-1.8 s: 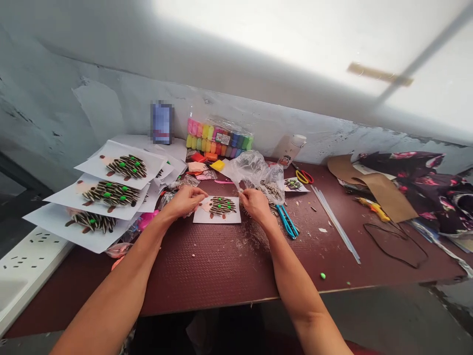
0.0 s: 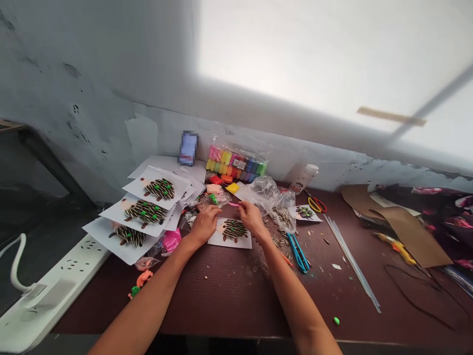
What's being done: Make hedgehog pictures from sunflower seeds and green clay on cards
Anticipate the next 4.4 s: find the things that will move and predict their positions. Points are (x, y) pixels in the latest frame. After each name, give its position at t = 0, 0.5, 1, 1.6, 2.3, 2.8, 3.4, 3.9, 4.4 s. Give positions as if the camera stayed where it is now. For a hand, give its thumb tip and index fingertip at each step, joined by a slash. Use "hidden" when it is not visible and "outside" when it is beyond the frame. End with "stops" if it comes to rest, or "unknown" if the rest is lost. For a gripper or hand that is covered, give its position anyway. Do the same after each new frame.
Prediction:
white card with seed hedgehog: (231, 232) (232, 232) (233, 231) (236, 231) (235, 229) (235, 224) (229, 214) (216, 215) (213, 215)
left hand: (215, 216)/(224, 212) (215, 216)/(223, 211) (214, 215)/(221, 213) (216, 218)/(224, 212) (219, 216)/(223, 217) (220, 216)/(218, 212) (201, 200)/(213, 199) (201, 199)/(210, 190) (193, 198)/(208, 191)
right hand: (240, 207)/(236, 203) (245, 218)/(243, 221) (246, 220)/(243, 221) (249, 219)/(243, 218) (250, 219)/(244, 218) (246, 212)/(244, 219) (241, 215)/(238, 215) (228, 219)/(228, 219) (231, 216)/(233, 221)

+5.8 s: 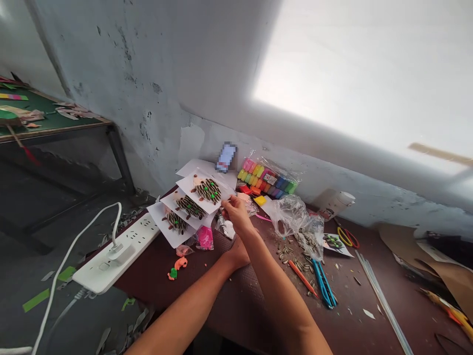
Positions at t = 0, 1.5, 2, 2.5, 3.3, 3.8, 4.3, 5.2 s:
white card with seed hedgehog: (205, 189) (195, 193) stops
plain white card with torn edge: hidden hidden hidden hidden (269, 209) (270, 209) (271, 209) (254, 216)
left hand: (260, 248)/(262, 246) (257, 245)/(261, 244) (256, 245)/(261, 243) (252, 241)/(258, 238) (250, 239)/(254, 234) (250, 239)/(253, 234) (249, 239)/(253, 233) (254, 226)/(255, 226)
right hand: (219, 201)/(222, 201) (214, 203)/(216, 199) (227, 208)/(226, 209) (261, 228)/(260, 229) (272, 222)/(271, 216) (275, 223)/(271, 222) (274, 221)/(272, 220) (258, 226)/(253, 225)

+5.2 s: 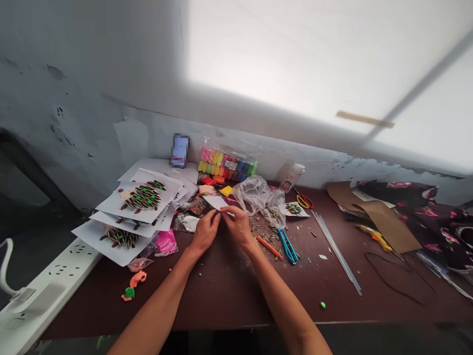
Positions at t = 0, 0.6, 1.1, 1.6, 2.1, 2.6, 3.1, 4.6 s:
small bag of green clay: (208, 198) (208, 198) (208, 198) (208, 198) (208, 198) (208, 198) (218, 201) (220, 203)
plain white card with torn edge: (217, 204) (216, 214) (220, 218) (226, 218) (224, 241) (220, 250) (221, 248) (227, 247)
left hand: (219, 213)/(222, 213) (208, 212)/(210, 212) (216, 209)/(216, 210) (218, 211)/(212, 217) (205, 215)/(211, 213) (211, 213)/(219, 208) (216, 210)/(219, 204) (224, 231)/(226, 219)
right hand: (222, 212)/(218, 213) (221, 222)/(218, 223) (228, 218)/(231, 218) (236, 213)/(237, 217) (232, 230)/(231, 233) (222, 231)/(217, 228) (222, 230)/(218, 229) (244, 219)/(239, 217)

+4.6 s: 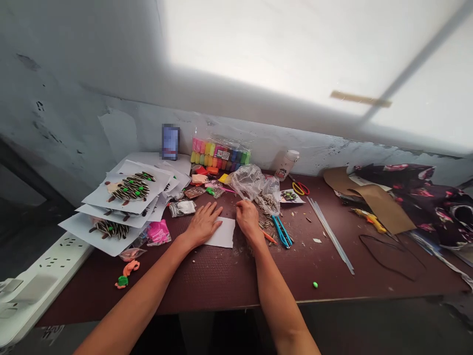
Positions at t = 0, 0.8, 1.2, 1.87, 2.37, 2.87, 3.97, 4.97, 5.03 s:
plain white card with torn edge: (219, 233) (219, 233) (219, 233) (219, 233) (219, 233) (219, 233) (212, 223) (205, 222) (205, 222)
orange pen: (267, 236) (256, 227) (257, 213) (243, 206) (230, 208) (226, 194) (222, 212) (213, 212) (213, 212)
small bag of white clay: (184, 207) (178, 208) (187, 204) (199, 198) (199, 198) (204, 193) stops
left hand: (219, 220)/(221, 208) (203, 207)/(209, 205) (194, 210)/(205, 204) (214, 214)/(218, 207) (208, 218)/(213, 208) (205, 207)/(210, 202) (205, 221)/(210, 214) (193, 218)/(202, 210) (193, 219)/(202, 211)
right hand: (239, 207)/(234, 205) (254, 226)/(254, 227) (250, 210)/(251, 214) (235, 205)/(235, 205) (222, 207)/(221, 207) (217, 193)/(217, 191) (223, 200)/(227, 206) (208, 210)/(210, 214) (208, 211)/(209, 214)

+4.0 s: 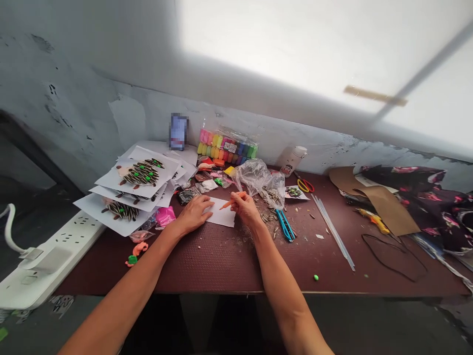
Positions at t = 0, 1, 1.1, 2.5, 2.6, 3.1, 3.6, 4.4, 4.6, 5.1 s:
orange pen: (230, 202) (222, 202) (222, 202) (216, 199) (216, 200) (216, 199) (216, 200) (222, 200) stops
left hand: (210, 212)/(215, 206) (199, 209)/(207, 201) (199, 209)/(207, 202) (199, 209)/(207, 198) (200, 209)/(207, 198) (200, 209)/(207, 198) (202, 210)/(208, 198) stops
right hand: (229, 191)/(233, 198) (214, 201)/(216, 204) (214, 201)/(215, 205) (209, 200)/(208, 204) (209, 200)/(208, 204) (210, 201)/(206, 205) (210, 201)/(206, 205) (218, 202)/(215, 204) stops

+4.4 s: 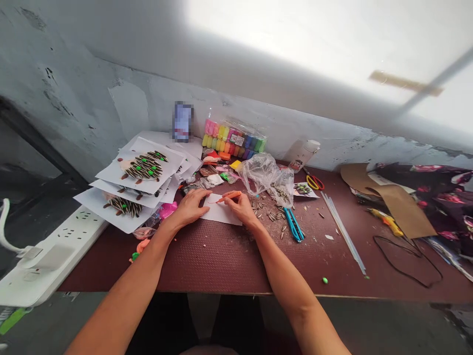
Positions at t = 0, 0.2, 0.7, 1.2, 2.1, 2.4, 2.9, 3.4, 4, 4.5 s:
orange pen: (228, 197) (230, 196) (230, 197) (231, 197) (238, 196) (242, 197) (247, 201) (249, 203) (254, 201) (226, 203)
right hand: (224, 198)/(221, 201) (225, 198)/(222, 200) (225, 198)/(223, 200) (225, 198)/(221, 200) (232, 196)/(229, 198) (237, 198)/(234, 199) (243, 203)/(238, 204) (245, 207)/(238, 208) (248, 205)/(244, 207) (221, 203)/(219, 205)

